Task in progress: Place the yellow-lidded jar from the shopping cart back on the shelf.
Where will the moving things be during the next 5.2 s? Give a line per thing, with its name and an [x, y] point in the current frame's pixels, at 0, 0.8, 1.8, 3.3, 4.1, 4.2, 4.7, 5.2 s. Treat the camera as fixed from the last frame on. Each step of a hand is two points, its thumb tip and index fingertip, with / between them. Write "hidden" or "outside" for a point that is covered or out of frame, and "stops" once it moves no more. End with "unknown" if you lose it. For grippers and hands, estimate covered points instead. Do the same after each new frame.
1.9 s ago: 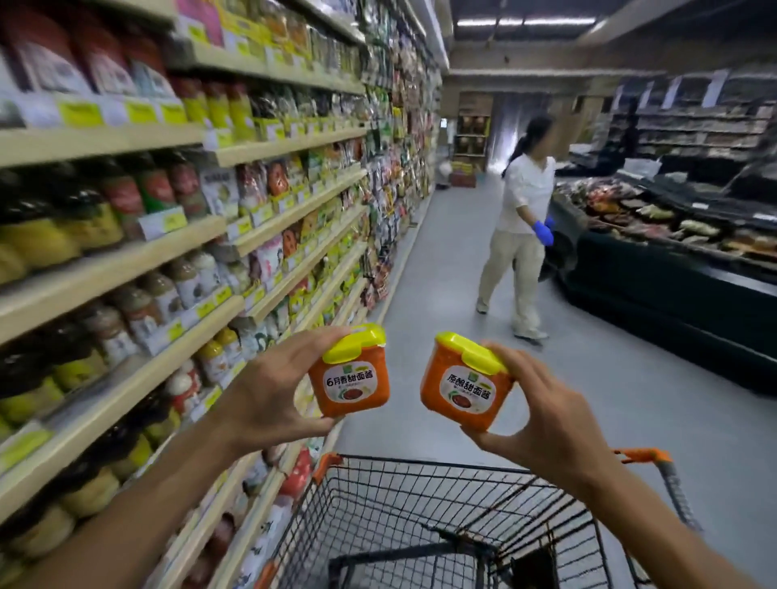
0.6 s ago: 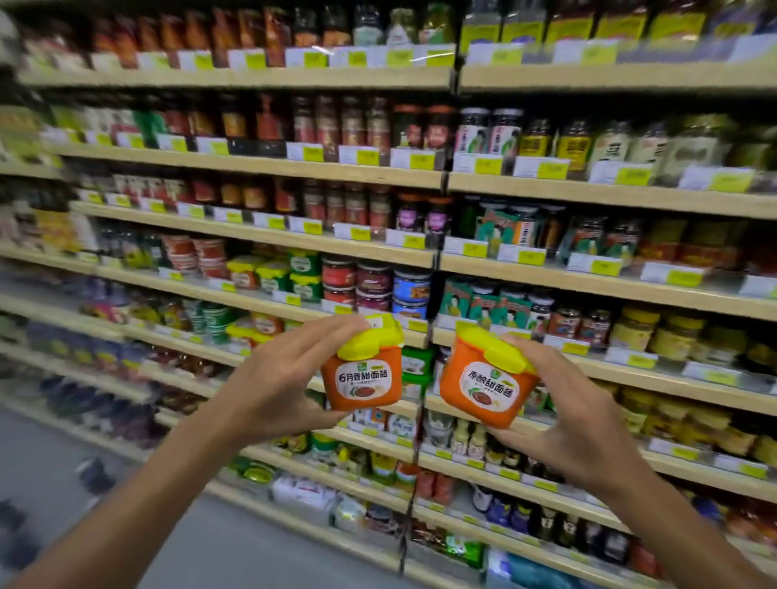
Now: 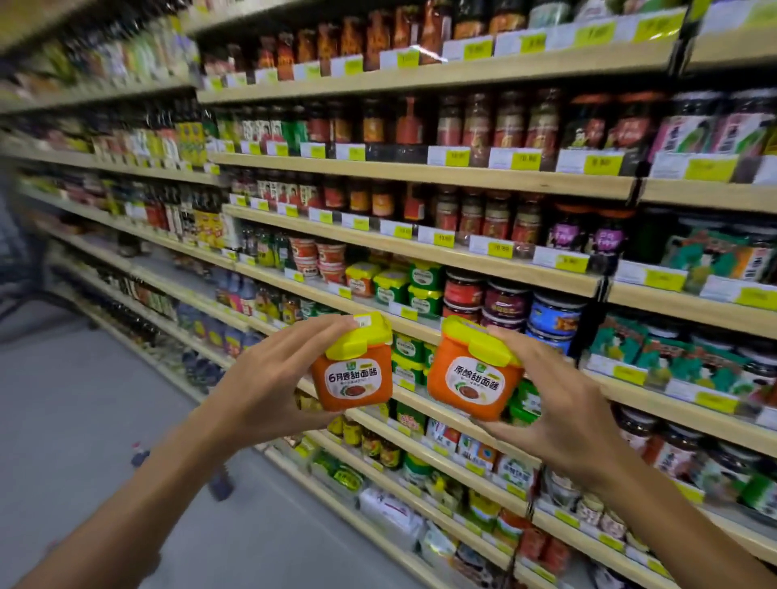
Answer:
orange tub with yellow lid (6月香 label): [353, 364] [307, 283] [316, 266] [309, 285] [309, 292] [308, 293] [310, 289] [312, 283]
orange tub with yellow lid (原酿 label): [474, 370] [375, 285] [364, 274] [381, 266] stops
left hand: [344, 413]/[351, 319] [302, 311]/[306, 257] [308, 289]/[321, 251] [304, 302]/[314, 269] [304, 312]/[313, 276] [303, 313]/[312, 277] [305, 309]/[314, 273] [310, 303]/[319, 269]
right hand: [478, 419]/[498, 332] [377, 315]/[385, 263] [366, 298]/[371, 260] [384, 284]/[393, 251] [351, 297]/[365, 274] [352, 297]/[366, 273] [356, 292]/[372, 271] [307, 290]/[328, 265]

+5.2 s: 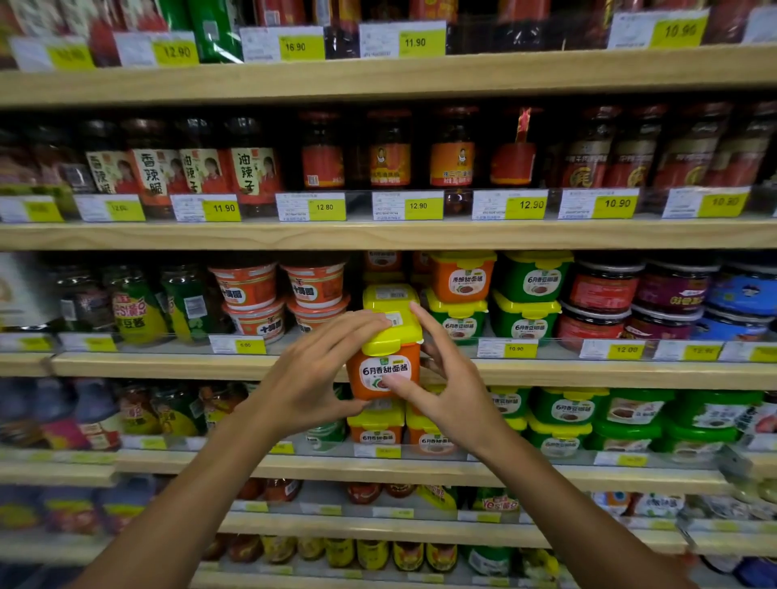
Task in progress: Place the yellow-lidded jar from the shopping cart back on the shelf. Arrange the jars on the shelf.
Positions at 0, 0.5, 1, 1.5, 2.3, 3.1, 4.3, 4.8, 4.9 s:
orange tub with yellow lid (6月香 label): [385, 355] [391, 325] [385, 297] [384, 278] stops
left hand: [376, 401]/[384, 318] [380, 367]/[351, 300] [381, 336]/[348, 282] [382, 305]/[349, 263] [377, 306]/[363, 282] [384, 315]/[390, 287] [475, 188]/[468, 170] [465, 187]/[451, 174] [466, 185]/[454, 174]
right hand: [387, 377]/[410, 304] [394, 347]/[421, 290] [386, 317]/[419, 273] [385, 285]/[401, 261] [389, 305]/[416, 268] [433, 309]/[437, 281] [515, 174]/[525, 168] [495, 163]/[531, 180] [492, 165]/[522, 180]

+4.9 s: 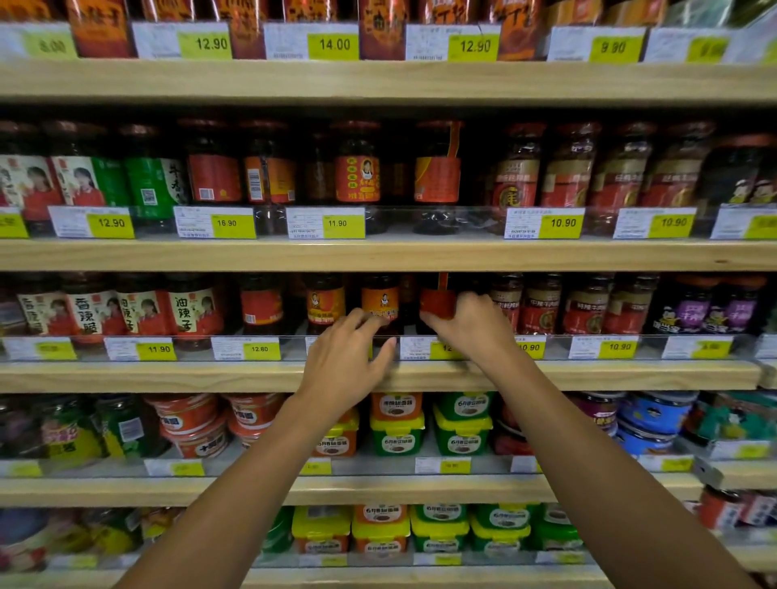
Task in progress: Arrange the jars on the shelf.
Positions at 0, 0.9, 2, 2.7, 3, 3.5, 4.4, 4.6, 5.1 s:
left hand: [391, 338]/[383, 319] [235, 340]/[236, 318] [250, 321]/[241, 296] [230, 222]/[238, 180] [274, 217]/[281, 179] [357, 183]/[321, 174] [294, 182]/[295, 146] [187, 162]/[166, 120] [226, 183]/[181, 173]
right hand: [417, 311]/[448, 318] [329, 339]/[349, 307] [303, 316]/[339, 324] [316, 218]/[329, 196] [360, 195]/[376, 175] [423, 172]/[467, 182] [405, 167]/[455, 153] [307, 153]/[343, 142] [232, 180]/[283, 188]

